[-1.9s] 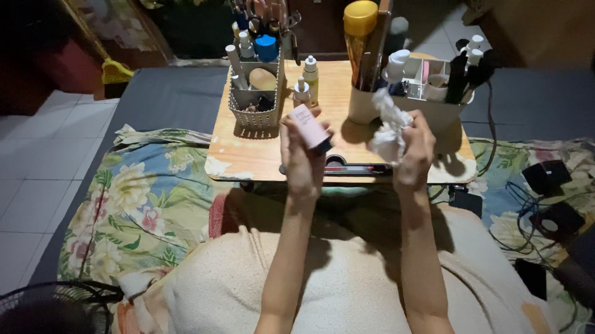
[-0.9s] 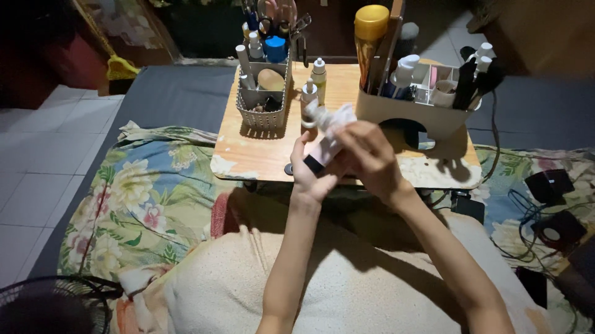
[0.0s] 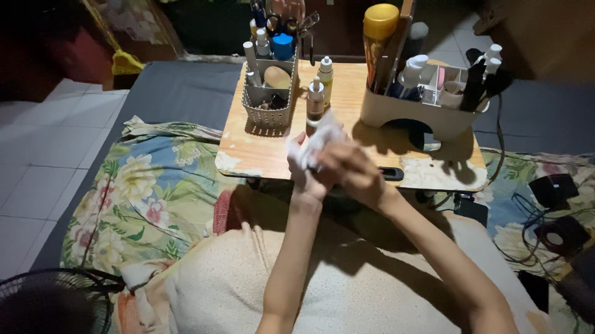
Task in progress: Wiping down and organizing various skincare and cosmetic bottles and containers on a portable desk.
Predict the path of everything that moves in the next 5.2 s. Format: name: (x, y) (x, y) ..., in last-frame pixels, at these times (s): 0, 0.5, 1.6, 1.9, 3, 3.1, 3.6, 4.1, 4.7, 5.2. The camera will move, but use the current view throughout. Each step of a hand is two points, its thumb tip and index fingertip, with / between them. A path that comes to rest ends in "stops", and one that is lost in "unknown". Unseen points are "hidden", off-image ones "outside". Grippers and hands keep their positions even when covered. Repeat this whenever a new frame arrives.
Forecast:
pink bottle with black cap: (318, 145) (314, 135) (341, 153) (343, 156) (337, 155) (329, 151) (288, 132) (319, 137) (411, 66) (458, 32)
crumpled white wipe: (316, 142) (405, 86) (328, 121) (331, 127) (328, 126) (320, 140) (340, 143) (406, 154) stops
left hand: (300, 132)/(334, 124) (306, 131)/(326, 108) (318, 122)/(354, 110) (324, 125)/(355, 114) (318, 126)/(349, 114) (312, 125)/(345, 113) (263, 125)/(288, 113) (321, 146)/(315, 112) (364, 122)/(359, 109) (397, 108)/(400, 94)
right hand: (328, 167)/(318, 154) (427, 111)/(427, 91) (354, 146)/(338, 135) (348, 159)/(341, 143) (345, 162)/(333, 144) (334, 172)/(321, 159) (355, 169)/(338, 150) (335, 149)/(333, 119) (423, 57)/(418, 43) (470, 14)/(469, 16)

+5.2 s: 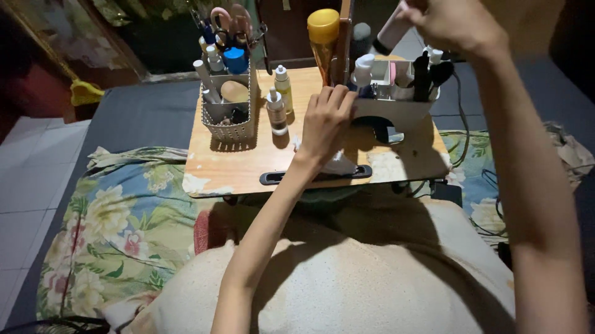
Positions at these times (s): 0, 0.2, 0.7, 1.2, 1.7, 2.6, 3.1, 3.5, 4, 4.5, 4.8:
pink bottle with black cap: (393, 30) (385, 49) (382, 71) (381, 80) stops
crumpled white wipe: (338, 165) (338, 165) (338, 165) (338, 165) (338, 165) (338, 165) (338, 165) (338, 165) (338, 165) (338, 165) (303, 154)
clear serum dropper bottle: (276, 111) (276, 111) (276, 111) (276, 111) (276, 114) (349, 55) (388, 24) (383, 33) (384, 42) stops
left hand: (353, 107)/(353, 93) (351, 108)/(354, 94) (348, 112)/(352, 96) (274, 61)/(274, 51) (262, 96)/(262, 83) (324, 85)/(325, 80) (358, 107)/(355, 95) (359, 106)/(356, 95) (358, 108)/(354, 97) (273, 60)/(263, 46) (292, 87)/(278, 66)
right hand: (405, 10)/(405, 12) (385, 34)/(391, 33) (389, 78)/(381, 64) (393, 39)/(386, 27) (271, 122)/(283, 99) unknown

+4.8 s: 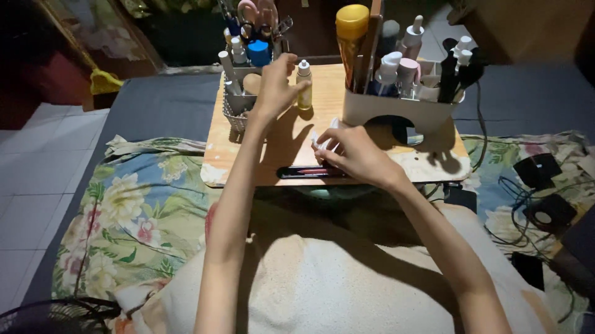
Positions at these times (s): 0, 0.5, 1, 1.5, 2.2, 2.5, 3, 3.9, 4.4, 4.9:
crumpled white wipe: (327, 141) (351, 154) (351, 154) (348, 133) (343, 152) (345, 144) (380, 126) (339, 152) (344, 145) (338, 172)
small yellow bottle with white cap: (304, 85) (318, 97) (347, 135) (334, 127) (327, 172) (336, 157) (350, 156) (325, 131) (326, 133) (302, 140)
left hand: (310, 81)/(296, 60) (316, 99)/(306, 64) (335, 134)/(343, 100) (316, 122)/(328, 101) (334, 162)/(353, 154) (324, 172)/(342, 141) (340, 150)/(355, 135) (323, 129)/(320, 103) (336, 144)/(334, 112) (303, 122)/(310, 129)
right hand: (318, 151)/(319, 143) (359, 128)/(354, 124) (367, 117)/(351, 118) (340, 139)/(335, 125) (344, 138)/(355, 140) (348, 127)/(355, 145) (380, 99)/(372, 123) (346, 136)/(320, 146) (321, 151)/(324, 147) (320, 159)/(335, 136)

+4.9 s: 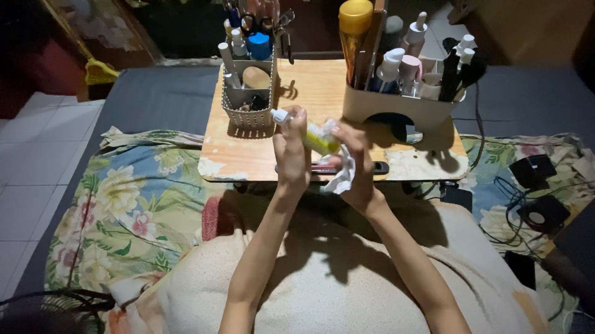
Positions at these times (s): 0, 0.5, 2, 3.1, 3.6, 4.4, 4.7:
crumpled white wipe: (341, 167) (305, 150) (346, 140) (346, 140) (346, 140) (346, 135) (345, 142)
small yellow bottle with white cap: (309, 133) (299, 115) (387, 91) hidden hidden hidden hidden
left hand: (306, 117)/(312, 125) (286, 112)/(302, 93) (382, 104)/(393, 76) (384, 105)/(355, 61) (352, 115)/(334, 75) (351, 164)/(352, 137) (349, 169)/(350, 137)
right hand: (322, 155)/(337, 132) (319, 170)/(319, 147) (401, 93)/(396, 67) unknown

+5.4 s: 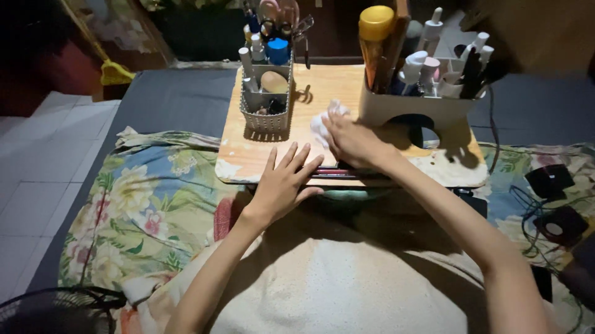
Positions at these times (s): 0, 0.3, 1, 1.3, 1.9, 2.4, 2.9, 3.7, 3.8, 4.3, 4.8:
crumpled white wipe: (327, 123) (327, 79) (388, 155) (410, 157) (329, 85) (347, 133) (357, 140) (294, 154) (286, 149) (298, 157) (236, 155)
left hand: (322, 194)/(317, 156) (324, 194)/(324, 158) (324, 187)/(305, 148) (324, 187)/(306, 148) (325, 187)/(308, 148) (330, 192)/(306, 146) (382, 192)/(377, 147) (317, 206)/(308, 158) (311, 200)/(305, 155) (332, 206)/(312, 154) (278, 194)/(254, 154)
right hand: (327, 140)/(323, 118) (315, 89)/(321, 68) (399, 169)/(395, 156) (412, 172)/(411, 163) (306, 117)/(315, 92) (351, 162)/(338, 137) (386, 165)/(390, 138) (348, 192)/(344, 156) (349, 190)/(349, 154) stops

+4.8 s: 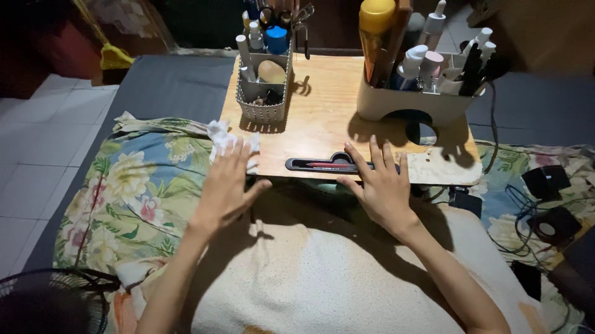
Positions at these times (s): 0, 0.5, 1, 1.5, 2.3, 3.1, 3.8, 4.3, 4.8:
crumpled white wipe: (230, 142) (315, 112) (323, 56) (349, 129) (373, 141) (379, 135) (394, 132) (405, 146) (430, 78)
white cosmetics organizer caddy: (419, 95) (419, 95) (419, 95) (419, 95) (406, 91) (357, 72) stops
left hand: (271, 183)/(248, 142) (338, 154)/(327, 116) (345, 80)/(344, 62) (365, 174)/(364, 137) (377, 197)/(395, 152) (382, 194)/(399, 151) (401, 191)/(409, 144) (394, 180)/(385, 133) (394, 195)/(398, 147)
right hand: (340, 179)/(348, 144) (339, 181)/(351, 144) (359, 187)/(365, 146) (369, 191)/(387, 140) (426, 98)/(436, 75) (372, 84)/(398, 44) (441, 137)/(443, 111) (405, 167)/(392, 152) (427, 94)/(424, 83)

